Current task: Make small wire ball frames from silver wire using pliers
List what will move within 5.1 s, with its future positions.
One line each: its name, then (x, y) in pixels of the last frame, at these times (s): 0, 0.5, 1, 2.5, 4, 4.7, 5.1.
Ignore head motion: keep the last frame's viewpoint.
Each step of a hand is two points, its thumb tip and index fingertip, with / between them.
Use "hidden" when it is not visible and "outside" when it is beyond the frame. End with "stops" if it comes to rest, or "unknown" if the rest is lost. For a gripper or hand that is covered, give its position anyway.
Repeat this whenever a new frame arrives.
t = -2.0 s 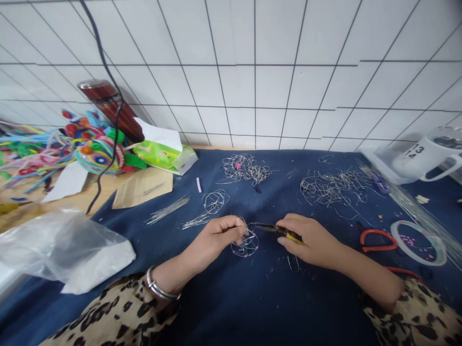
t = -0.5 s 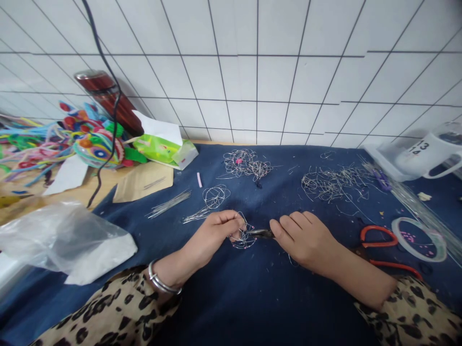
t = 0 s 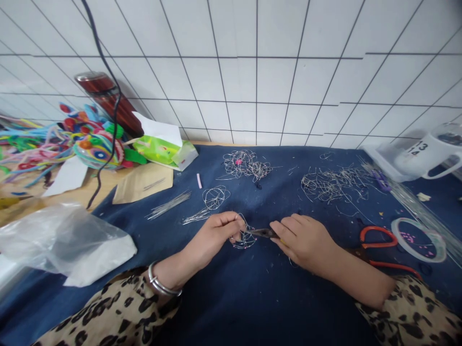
yellow-handled pliers: (271, 234) (276, 229) (277, 228) (281, 238) (278, 237) (280, 232) (279, 237)
silver wire ball frame: (243, 235) (245, 235) (247, 237) (253, 235) (255, 237) (256, 228) (256, 229)
left hand: (243, 224)/(247, 231) (245, 224)/(249, 233) (247, 225)/(250, 228) (248, 225)/(247, 230) (249, 230)/(250, 234) (246, 229)/(248, 233) (249, 233)/(250, 237)
right hand: (277, 240)/(272, 227) (277, 238)/(272, 229) (277, 237)/(273, 234) (282, 241)/(281, 255) (280, 240)/(279, 253) (282, 238)/(280, 251) (279, 242)/(280, 257)

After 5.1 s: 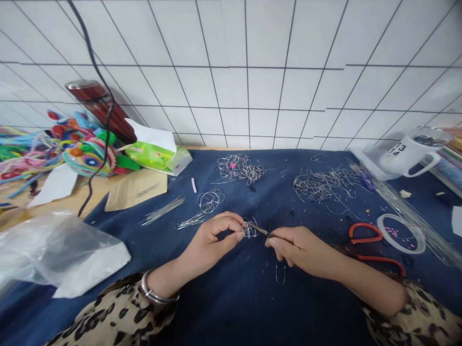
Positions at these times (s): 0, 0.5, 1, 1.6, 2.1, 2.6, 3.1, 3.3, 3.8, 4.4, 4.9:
yellow-handled pliers: (271, 235) (271, 239) (273, 241) (276, 227) (262, 228) (265, 228) (262, 231) stops
silver wire ball frame: (249, 229) (250, 230) (250, 233) (249, 233) (249, 232) (250, 236) (249, 235) (251, 237) (252, 239) (252, 249) (251, 248)
right hand: (271, 240)/(273, 255) (272, 243)/(278, 257) (274, 247)/(284, 258) (271, 242)/(272, 237) (261, 237)/(259, 235) (262, 237)/(260, 235) (257, 244)/(259, 236) (259, 241)/(258, 237) (262, 238)/(263, 241) stops

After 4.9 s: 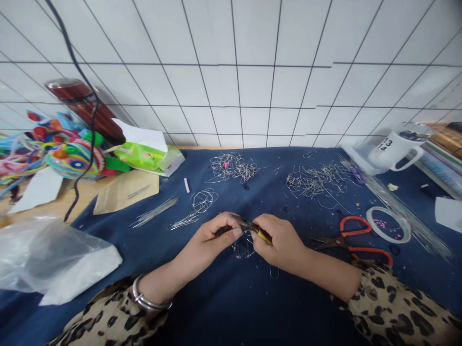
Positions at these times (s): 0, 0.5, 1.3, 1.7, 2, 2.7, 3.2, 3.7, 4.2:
yellow-handled pliers: (255, 229) (255, 228) (264, 220) (269, 216) (274, 214) stops
right hand: (256, 234)/(255, 235) (258, 235)/(257, 236) (261, 227)/(259, 218) (267, 222)/(262, 217) (257, 228)/(261, 245) (258, 236)/(258, 241) (254, 232)/(253, 240) (250, 247)/(248, 238) (257, 241)/(251, 234)

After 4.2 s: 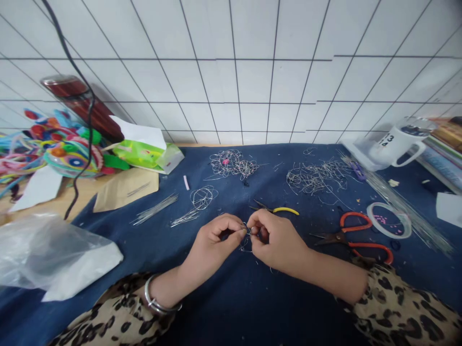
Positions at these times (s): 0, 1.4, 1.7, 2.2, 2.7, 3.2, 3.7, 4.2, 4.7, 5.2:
left hand: (244, 231)/(244, 235) (240, 235)/(245, 238) (239, 232)/(243, 236) (238, 229)/(241, 231) (240, 229)/(241, 232) (241, 229)/(239, 232) (241, 230)/(239, 233) (242, 229)/(241, 232) (239, 236)/(241, 238) (241, 240)/(242, 245)
right hand: (257, 237)/(251, 230) (258, 234)/(253, 221) (256, 233)/(252, 221) (257, 233)/(250, 221) (259, 228)/(248, 217) (260, 228)/(245, 218) (257, 230)/(249, 214) (258, 234)/(248, 225) (258, 234)/(250, 222) (258, 235)/(251, 221)

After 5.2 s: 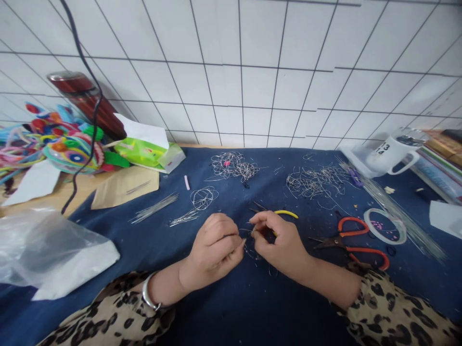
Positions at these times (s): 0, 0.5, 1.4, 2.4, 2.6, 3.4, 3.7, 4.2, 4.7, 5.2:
silver wire ball frame: (253, 244) (251, 243) (253, 244) (244, 247) (244, 248) (241, 251) (238, 253) (240, 252) stops
left hand: (241, 241)/(243, 246) (241, 239)/(244, 245) (239, 226)/(242, 232) (237, 224)/(237, 231) (237, 224)/(237, 230) (235, 222)/(239, 230) (236, 222)/(237, 233) (238, 226)/(238, 233) stops
right hand: (258, 236)/(252, 223) (258, 237)/(251, 225) (257, 233)/(253, 222) (248, 244)/(242, 236) (249, 242)/(246, 242) (249, 243)/(245, 243) (248, 246)/(245, 247) (247, 246)/(246, 242) (248, 249)/(249, 243) (251, 243)/(250, 247)

